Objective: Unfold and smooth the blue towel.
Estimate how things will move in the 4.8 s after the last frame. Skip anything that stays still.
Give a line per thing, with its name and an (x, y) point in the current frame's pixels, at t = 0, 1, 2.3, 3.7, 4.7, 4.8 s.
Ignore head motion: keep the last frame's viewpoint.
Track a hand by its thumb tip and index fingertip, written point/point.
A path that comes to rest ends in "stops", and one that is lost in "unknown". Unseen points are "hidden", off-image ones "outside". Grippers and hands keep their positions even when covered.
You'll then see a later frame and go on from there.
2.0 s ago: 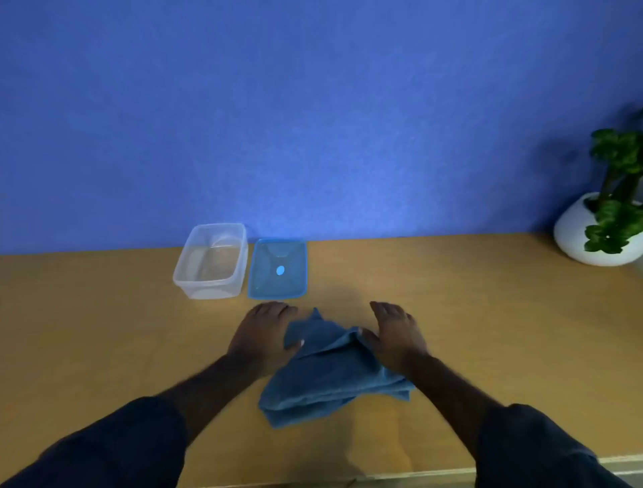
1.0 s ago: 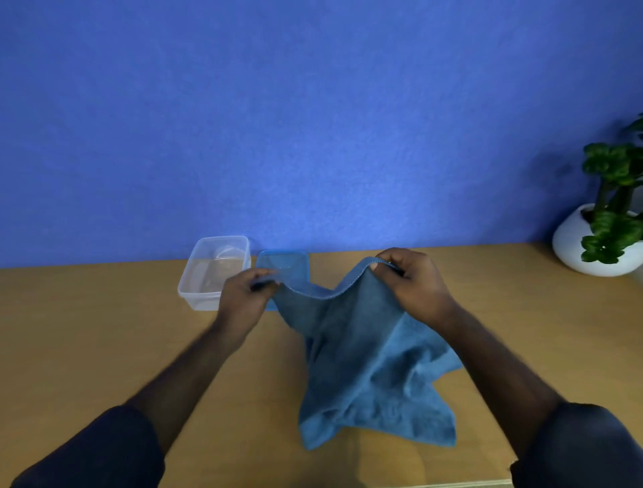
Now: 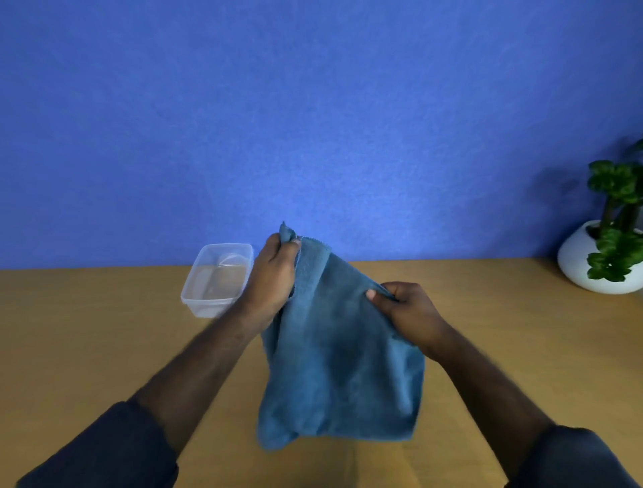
blue towel: (340, 350) (336, 343) (324, 336) (270, 293) (304, 286) (304, 281)
left hand: (297, 238)/(299, 253) (332, 274)/(329, 266) (313, 245)/(314, 239) (251, 183)/(256, 175) (190, 208)/(196, 209) (195, 212)/(202, 212)
right hand: (367, 291)/(370, 311) (350, 279)/(349, 242) (336, 258)/(340, 257) (365, 291)/(366, 282) (401, 210)/(399, 199) (403, 209)/(399, 198)

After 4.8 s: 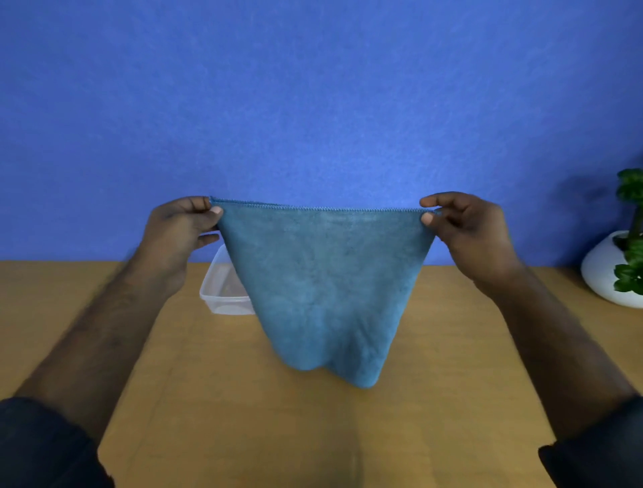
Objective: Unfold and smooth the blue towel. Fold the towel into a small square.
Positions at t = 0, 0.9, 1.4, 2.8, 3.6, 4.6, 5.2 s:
blue towel: (325, 282) (313, 304) (340, 317) (360, 308) (335, 389) (333, 387) (331, 384)
left hand: (221, 212)/(228, 212) (325, 208)/(318, 198) (327, 295)/(318, 297) (235, 289)/(241, 284) (230, 382)/(237, 388) (252, 355)/(246, 359) (316, 398)/(304, 357)
right hand: (425, 213)/(421, 202) (325, 216)/(328, 216) (353, 199)/(354, 204) (457, 235)/(453, 243) (437, 368)/(431, 374) (413, 351)/(416, 357) (345, 395)/(359, 356)

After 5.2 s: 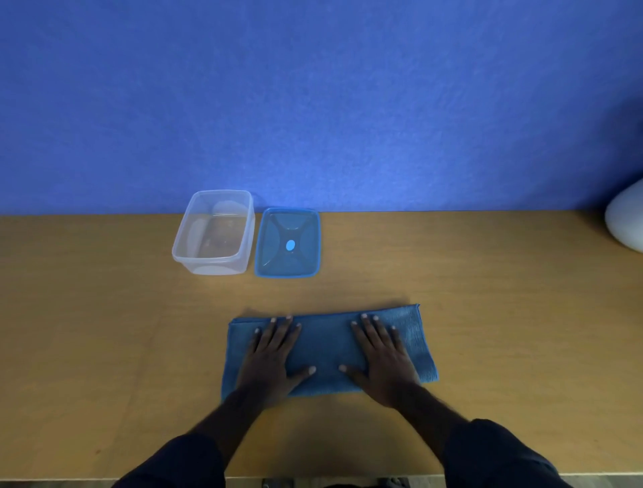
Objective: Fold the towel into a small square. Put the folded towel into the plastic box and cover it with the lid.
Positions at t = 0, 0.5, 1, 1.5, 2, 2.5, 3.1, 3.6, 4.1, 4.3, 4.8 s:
blue towel: (328, 352) (328, 352) (319, 358) (292, 363) (297, 364) (324, 358) (342, 361) (339, 363) (273, 254) (243, 227) (211, 220)
left hand: (311, 367)/(297, 321) (322, 376)/(306, 323) (362, 395)/(356, 333) (342, 377)/(329, 327) (264, 374)/(231, 352) (327, 364)/(315, 324) (348, 387)/(337, 343) (334, 368)/(322, 326) (254, 259)/(247, 222) (223, 234)/(219, 201) (200, 227)/(207, 207)
right hand: (343, 363)/(358, 319) (401, 345)/(437, 334) (402, 356)/(407, 346) (327, 359)/(333, 325) (317, 390)/(328, 326) (317, 395)/(323, 335) (360, 366)/(368, 329) (354, 376)/(360, 329) (290, 262)/(305, 220) (256, 239)/(264, 204) (220, 235)/(223, 218)

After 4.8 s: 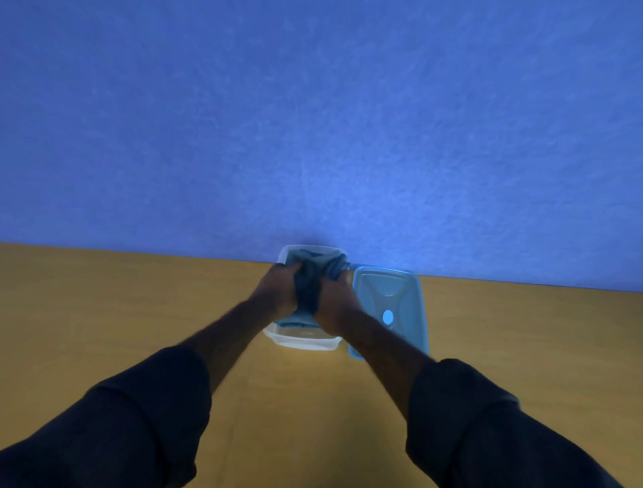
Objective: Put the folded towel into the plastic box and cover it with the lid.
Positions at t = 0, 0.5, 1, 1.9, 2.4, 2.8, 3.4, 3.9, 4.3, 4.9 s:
blue towel: (309, 288) (316, 300) (319, 304) (290, 307) (290, 307) hidden hidden hidden hidden hidden
blue plastic lid: (389, 313) (389, 313) (387, 319) (344, 261) (332, 263) (308, 280) (311, 295) stops
left hand: (298, 296)/(303, 269) (307, 311)/(307, 283) (310, 324)/(311, 292) (326, 271)/(352, 295) (303, 285)/(325, 302) (269, 288)/(271, 299) (280, 295)/(271, 268) (291, 287)/(282, 260) (294, 287)/(283, 260) (297, 289)/(283, 263)
right hand: (320, 308)/(320, 284) (330, 304)/(333, 291) (348, 363)/(361, 350) (346, 311)/(351, 313) (363, 311)/(360, 311) (328, 311)/(346, 293) (319, 316)/(340, 302) (313, 283)/(337, 253) (309, 284)/(340, 254) (323, 279)/(350, 265)

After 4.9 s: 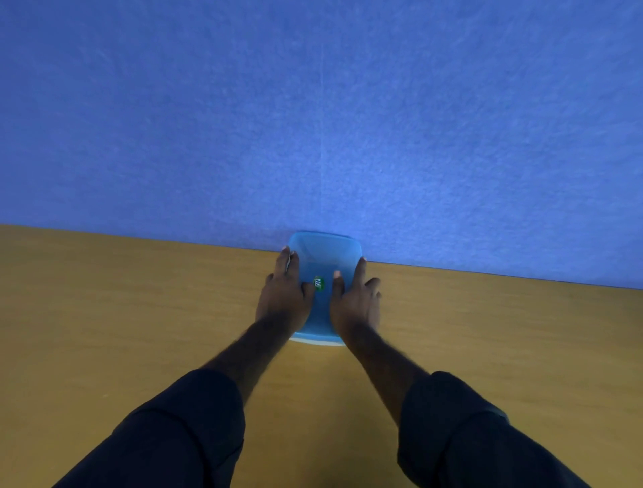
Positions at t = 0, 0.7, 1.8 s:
left hand: (308, 282)/(293, 254) (299, 224)/(289, 240) (287, 271)/(271, 289)
right hand: (336, 273)/(364, 257) (345, 273)/(365, 257) (364, 278)/(360, 299)

